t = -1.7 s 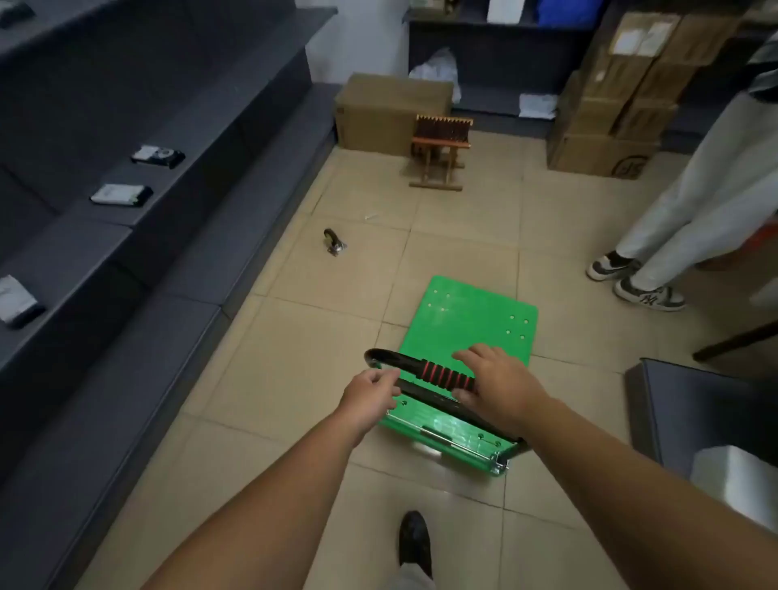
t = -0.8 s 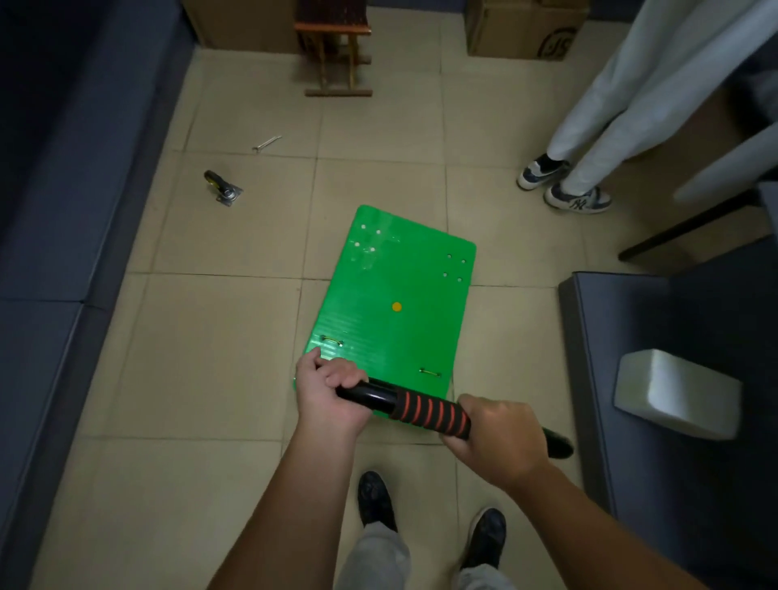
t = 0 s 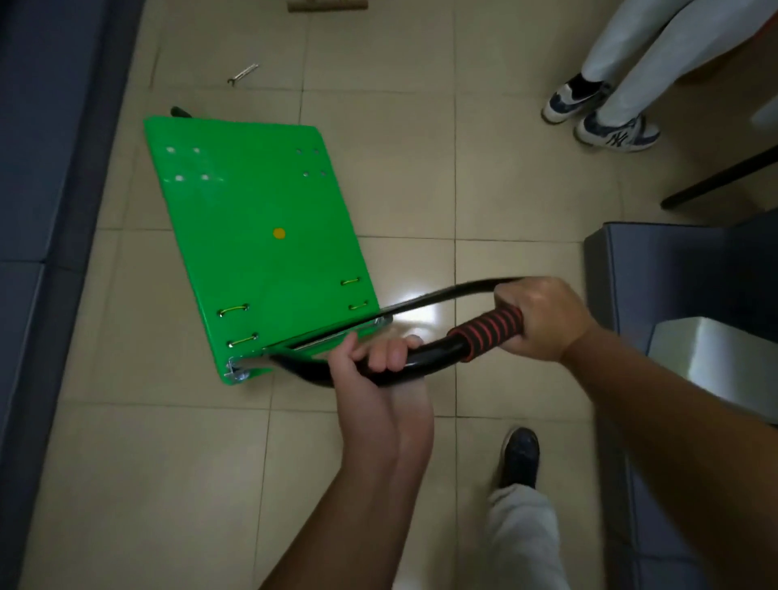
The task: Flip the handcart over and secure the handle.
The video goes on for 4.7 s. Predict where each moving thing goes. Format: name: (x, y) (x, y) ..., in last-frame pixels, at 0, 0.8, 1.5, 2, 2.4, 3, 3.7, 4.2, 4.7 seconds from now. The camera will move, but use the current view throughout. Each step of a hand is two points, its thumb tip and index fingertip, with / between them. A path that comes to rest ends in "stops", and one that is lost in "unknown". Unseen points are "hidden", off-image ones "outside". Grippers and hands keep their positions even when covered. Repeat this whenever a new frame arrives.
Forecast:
green platform handcart with black handle: (278, 236) (322, 191) (354, 190) (360, 191) (355, 190) (357, 192) (357, 192) (351, 200) (332, 176)
left hand: (366, 334)/(360, 356) (463, 234)/(472, 250) (535, 291)/(540, 305) (538, 336)/(532, 345) (468, 370)/(460, 376) (485, 337)/(454, 331) (413, 113)/(402, 118) (407, 82)/(400, 110) (370, 22)/(369, 59)
right hand: (485, 325)/(503, 317) (546, 290)/(553, 295) (558, 337)/(570, 338) (542, 368)/(551, 372) (474, 416)/(481, 411) (546, 291)/(532, 262) (435, 81)/(421, 69) (441, 56)/(424, 68) (387, 21)/(375, 30)

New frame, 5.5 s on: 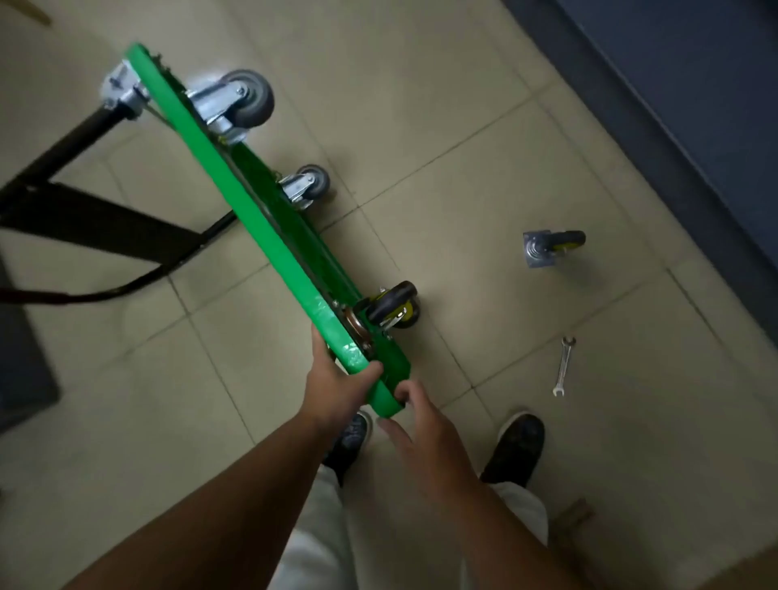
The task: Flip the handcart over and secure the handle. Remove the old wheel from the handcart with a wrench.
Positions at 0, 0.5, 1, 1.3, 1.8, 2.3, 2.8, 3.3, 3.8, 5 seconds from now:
green platform handcart with black handle: (277, 237) (331, 285) (392, 308) (407, 327) (423, 341) (416, 339) (415, 330) (414, 335) (414, 342) (430, 343)
silver open-ended wrench: (564, 366) (564, 366) (564, 366) (564, 366) (564, 366) (564, 366) (564, 366) (561, 364) (573, 381) (630, 494)
left hand: (379, 366)/(340, 325) (444, 432)/(388, 374) (546, 462)/(473, 403) (566, 488)/(506, 429) (581, 539)/(503, 475) (549, 494)/(500, 444) (544, 474)/(508, 437) (523, 473)/(494, 433) (525, 466)/(500, 432) (586, 553)/(533, 500)
right hand: (378, 420)/(390, 402) (446, 489)/(461, 472) (550, 529)/(565, 506) (578, 554)/(592, 532) outside (558, 397)/(551, 373) (555, 412)/(553, 380) (551, 391)/(551, 371) (579, 398)/(583, 386) (639, 507)/(646, 511)

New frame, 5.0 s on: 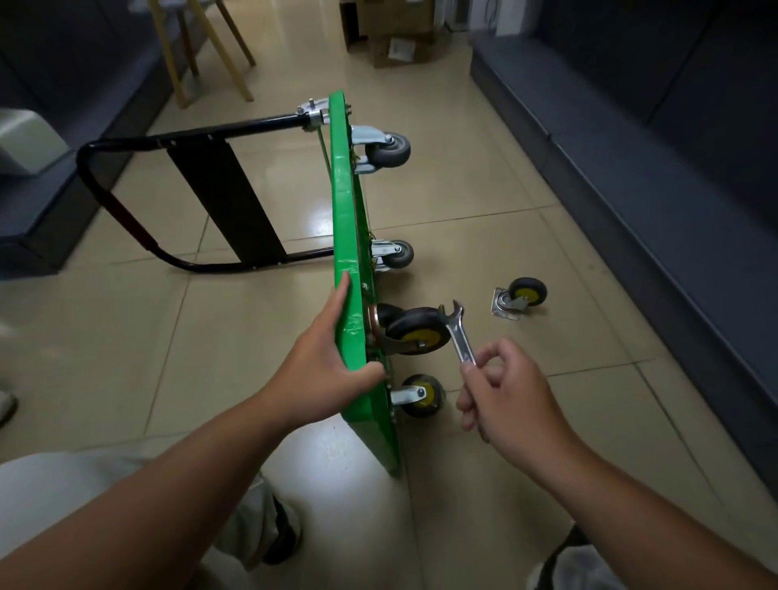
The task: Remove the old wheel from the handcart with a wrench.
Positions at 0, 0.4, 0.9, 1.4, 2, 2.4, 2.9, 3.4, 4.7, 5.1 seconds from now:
green platform handcart with black handle: (356, 253) (350, 239) (360, 231) (361, 235) (361, 233) (359, 237) (369, 241) (366, 234) (335, 248) (339, 251)
silver open-ended wrench: (467, 359) (400, 357) (410, 362) (404, 350) (415, 349) (399, 327) (405, 361) (398, 360) (360, 363) (365, 351)
left hand: (386, 369)/(352, 266) (365, 340)/(341, 250) (362, 290)/(364, 246) (368, 290)/(367, 249) (393, 289)/(372, 244) (387, 289)/(369, 245) (389, 289)/(372, 243) (384, 291)/(370, 243) (339, 335)/(330, 265) (359, 346)/(342, 267)
right hand: (468, 364)/(476, 371) (405, 361)/(393, 357) (406, 345)/(394, 329) (389, 325)/(377, 320) (415, 327)/(390, 321) (411, 336)/(414, 351) (406, 362)/(407, 381) (391, 365)/(399, 370) (360, 363)/(351, 332) (361, 352)/(361, 323)

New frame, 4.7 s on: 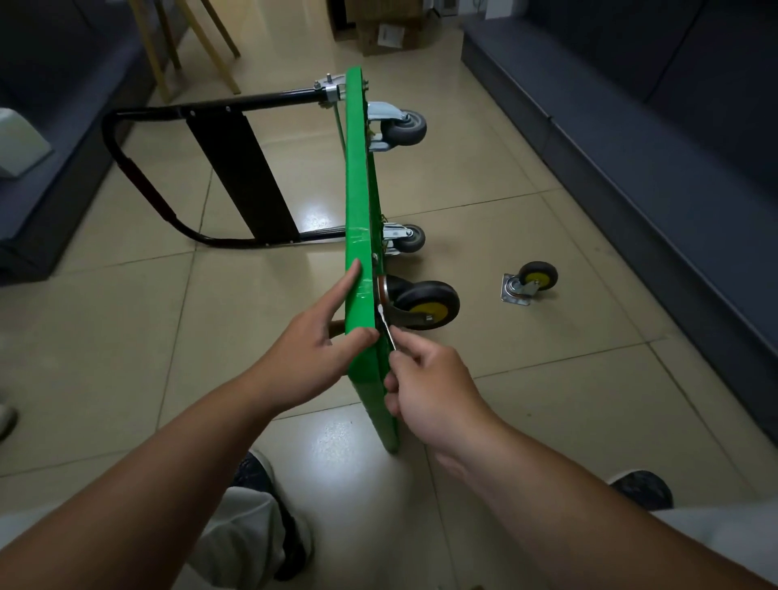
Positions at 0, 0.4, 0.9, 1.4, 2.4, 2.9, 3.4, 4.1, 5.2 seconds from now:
silver open-ended wrench: (395, 353) (399, 341) (405, 353) (431, 361) (417, 372) (438, 385) (441, 336) (436, 353) (459, 346)
left hand: (373, 325)/(359, 252) (399, 335)/(373, 253) (399, 337)/(374, 254) (405, 337)/(375, 250) (398, 323)/(377, 251) (409, 322)/(387, 246) (409, 322)/(387, 247) (407, 320)/(384, 248) (418, 326)/(390, 249)
right hand: (395, 353)/(382, 322) (396, 341)/(391, 312) (401, 363)/(403, 310) (420, 344)/(415, 329) (413, 357)/(403, 320) (436, 383)/(428, 339) (420, 316)/(415, 321) (422, 331)/(412, 320) (458, 337)/(448, 337)

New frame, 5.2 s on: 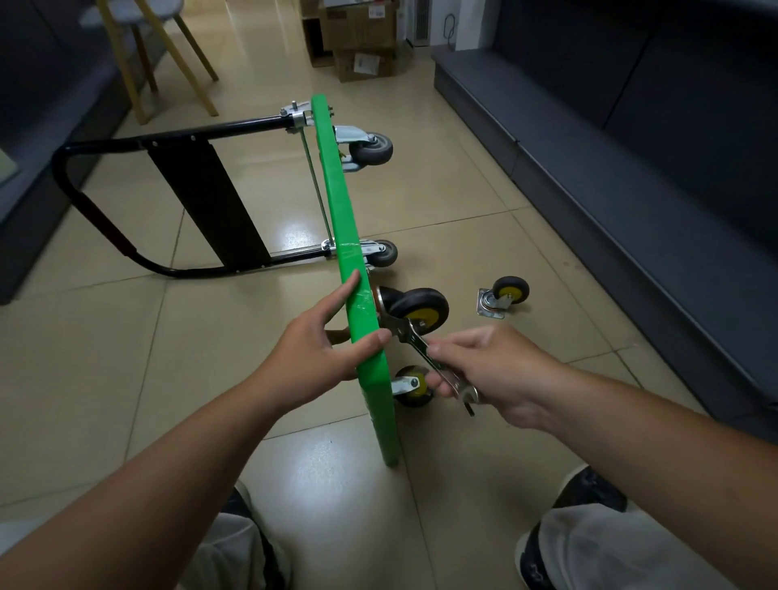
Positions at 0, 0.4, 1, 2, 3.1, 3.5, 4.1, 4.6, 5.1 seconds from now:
silver open-ended wrench: (430, 359) (407, 336) (399, 370) (395, 326) (387, 375) (395, 366) (398, 344) (385, 363) (382, 371)
left hand: (390, 341)/(363, 266) (393, 355)/(359, 266) (385, 356)/(360, 267) (372, 357)/(345, 266) (367, 373)/(342, 269) (373, 374)/(349, 269) (372, 377)/(347, 267) (356, 331)/(346, 265) (361, 338)/(347, 267)
right hand: (429, 350)/(421, 351) (390, 322)/(384, 337) (398, 373)/(386, 338) (377, 315)/(379, 321) (386, 374)/(377, 328) (388, 370)/(379, 326) (381, 328)/(376, 336) (377, 344)/(369, 350) (377, 371)/(369, 327)

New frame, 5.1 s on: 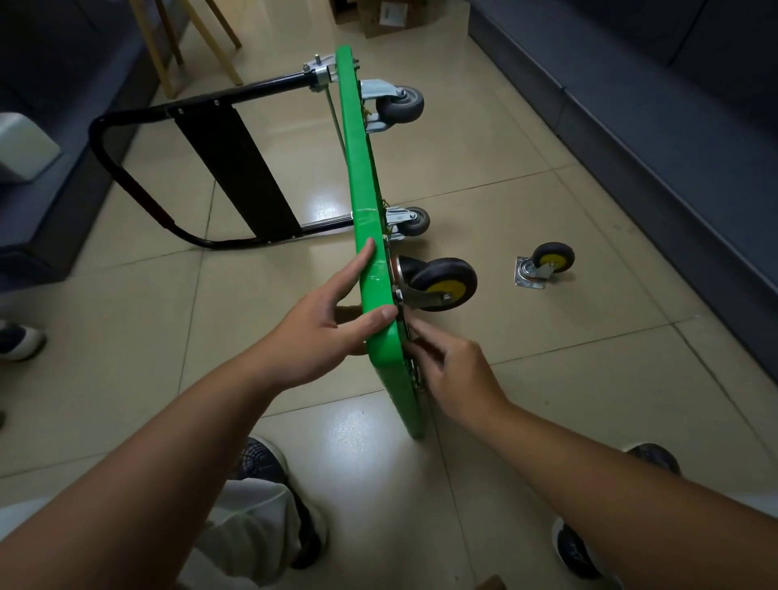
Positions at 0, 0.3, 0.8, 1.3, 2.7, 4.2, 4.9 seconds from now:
green platform handcart with black handle: (368, 218) (365, 212) (365, 218) (369, 216) (366, 217) (349, 223) (363, 219)
silver open-ended wrench: (412, 347) (462, 355) (430, 300) (421, 357) (431, 338) (403, 317) (418, 380)
left hand: (389, 313)/(373, 235) (412, 308)/(382, 230) (386, 300)/(380, 235) (382, 301)/(379, 241) (407, 314)/(378, 236) (385, 317)/(362, 239) (391, 316)/(368, 238)
right hand: (407, 346)/(397, 300) (454, 346)/(447, 315) (412, 292)/(414, 298) (416, 351)/(407, 311) (419, 324)/(410, 322) (387, 308)/(383, 325) (413, 383)/(409, 326)

